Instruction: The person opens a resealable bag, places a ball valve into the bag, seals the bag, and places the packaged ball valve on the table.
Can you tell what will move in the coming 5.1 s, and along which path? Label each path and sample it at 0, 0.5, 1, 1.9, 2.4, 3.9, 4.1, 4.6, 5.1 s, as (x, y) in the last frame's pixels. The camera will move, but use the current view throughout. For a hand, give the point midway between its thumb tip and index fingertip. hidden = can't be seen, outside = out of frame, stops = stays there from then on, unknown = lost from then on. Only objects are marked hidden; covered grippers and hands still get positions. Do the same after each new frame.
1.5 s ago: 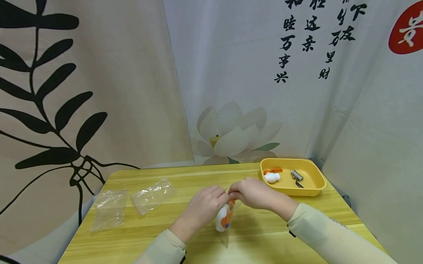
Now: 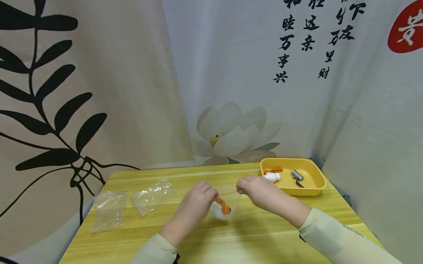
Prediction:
right hand: (236, 193) (234, 207) (230, 197) (229, 192) (232, 192) (232, 198) (226, 197) (224, 194) (221, 193)

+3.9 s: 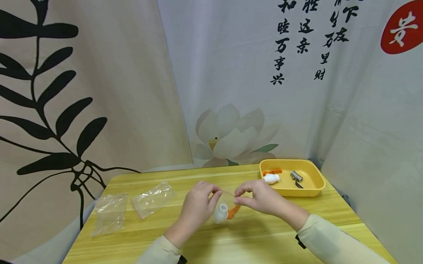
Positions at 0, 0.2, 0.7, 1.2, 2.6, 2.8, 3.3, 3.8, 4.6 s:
right hand: (230, 199) (225, 199) (222, 196) (219, 195) (221, 195) (221, 195) stops

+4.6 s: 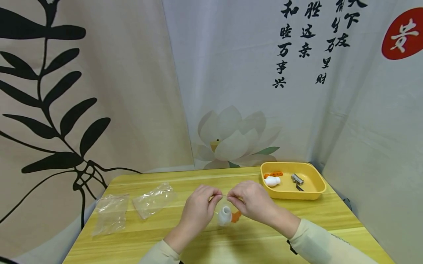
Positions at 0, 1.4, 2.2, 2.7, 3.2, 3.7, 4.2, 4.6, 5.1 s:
right hand: (225, 199) (226, 200) (228, 199) (228, 200) (230, 200) stops

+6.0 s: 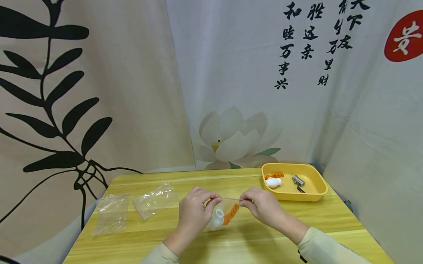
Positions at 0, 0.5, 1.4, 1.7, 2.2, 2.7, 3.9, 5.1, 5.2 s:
clear bag with white and orange ball valve: (222, 215) (223, 215) (222, 216) (221, 216) (223, 218) (224, 220) (227, 226) (221, 221) (219, 220)
left hand: (217, 199) (218, 198) (217, 198) (216, 199) (216, 200) (213, 202) (224, 213) (216, 207) (215, 206)
right hand: (236, 203) (237, 204) (236, 205) (235, 207) (231, 210) (232, 210) (227, 214) (241, 215) (243, 216)

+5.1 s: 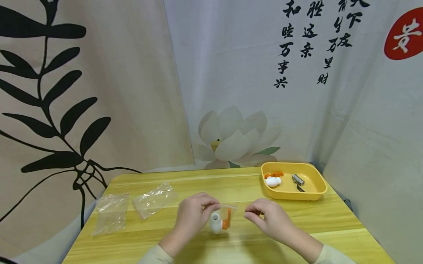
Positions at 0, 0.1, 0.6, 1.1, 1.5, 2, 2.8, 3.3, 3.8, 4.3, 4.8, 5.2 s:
clear bag with white and orange ball valve: (221, 221) (219, 219) (212, 212) (202, 202) (200, 200) (199, 195) (199, 189) stops
empty clear resealable bag: (155, 200) (155, 200) (155, 200) (155, 200) (155, 200) (155, 200) (155, 200) (155, 200) (155, 200) (157, 197) (157, 197) (163, 209)
left hand: (216, 206) (214, 205) (205, 196) (197, 182) (194, 182) (192, 176) (193, 171) (185, 187) (140, 200) (138, 207) (149, 210) (157, 211)
right hand: (240, 215) (243, 215) (251, 218) (256, 222) (257, 226) (258, 228) stops

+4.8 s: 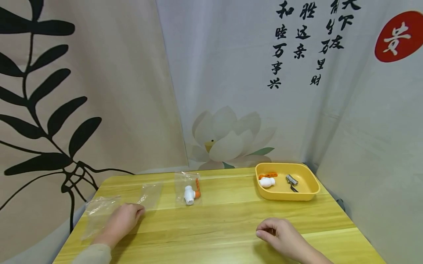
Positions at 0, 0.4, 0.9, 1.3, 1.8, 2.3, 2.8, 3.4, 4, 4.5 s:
empty clear resealable bag: (147, 200) (152, 212) (169, 215) (183, 212) (203, 209) (216, 199) (216, 202) (217, 204) (217, 208) (216, 208)
left hand: (141, 213) (150, 213) (167, 218) (182, 215) (203, 212) (215, 206) (217, 207) (219, 210) (220, 216) (219, 217)
right hand: (253, 232) (253, 232) (250, 229) (241, 222) (228, 215) (221, 208) (215, 213) (216, 213) stops

